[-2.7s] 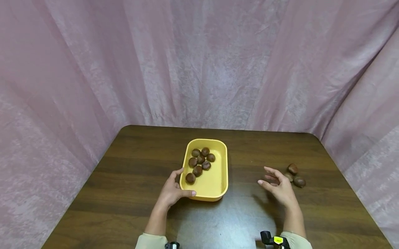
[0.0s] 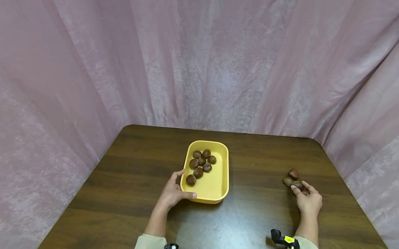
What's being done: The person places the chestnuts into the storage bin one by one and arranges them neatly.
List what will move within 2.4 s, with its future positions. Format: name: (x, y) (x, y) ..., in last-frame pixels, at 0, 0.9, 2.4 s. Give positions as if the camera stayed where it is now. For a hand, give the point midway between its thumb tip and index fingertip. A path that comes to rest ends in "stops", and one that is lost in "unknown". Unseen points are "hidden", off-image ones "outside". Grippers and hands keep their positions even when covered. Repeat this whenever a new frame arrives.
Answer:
dark brown chestnut: (297, 185) (273, 175) (222, 166)
right hand: (296, 183) (271, 173) (220, 167)

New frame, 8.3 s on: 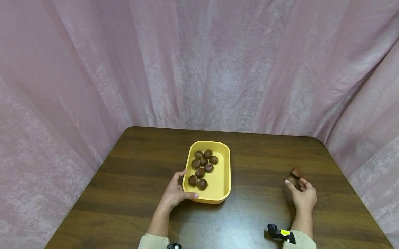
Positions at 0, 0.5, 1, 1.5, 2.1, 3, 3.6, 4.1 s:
olive-brown chestnut: (291, 181) (290, 181) (284, 181) (282, 182) (262, 170) (230, 164) (215, 167) (209, 170)
right hand: (292, 179) (290, 181) (287, 180) (280, 181) (260, 169) (228, 165) (213, 168) (208, 171)

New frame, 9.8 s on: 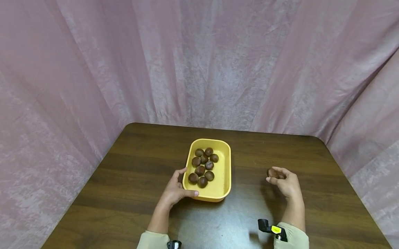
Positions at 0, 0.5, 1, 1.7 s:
reddish-brown chestnut: (272, 173) (257, 168) (245, 162) (226, 163)
right hand: (267, 173) (251, 168) (241, 163) (224, 164)

